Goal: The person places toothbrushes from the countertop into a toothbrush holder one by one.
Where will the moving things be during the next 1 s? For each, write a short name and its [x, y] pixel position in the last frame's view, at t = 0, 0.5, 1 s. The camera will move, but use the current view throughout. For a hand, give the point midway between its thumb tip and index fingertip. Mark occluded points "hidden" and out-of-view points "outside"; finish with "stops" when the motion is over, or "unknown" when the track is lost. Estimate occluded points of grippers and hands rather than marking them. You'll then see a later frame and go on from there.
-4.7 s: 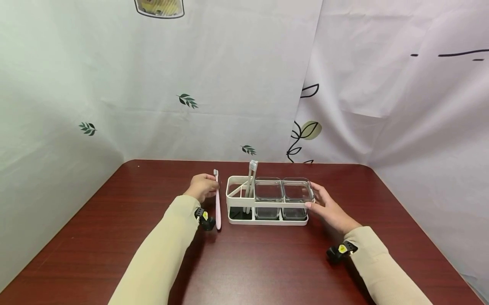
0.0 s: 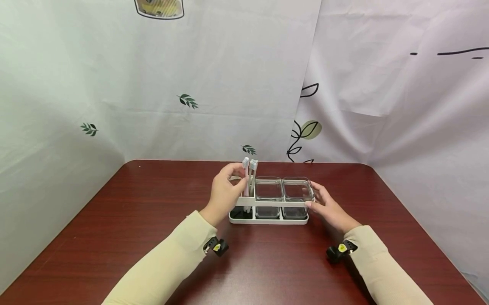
left hand: [244, 174] [247, 181] [251, 185]

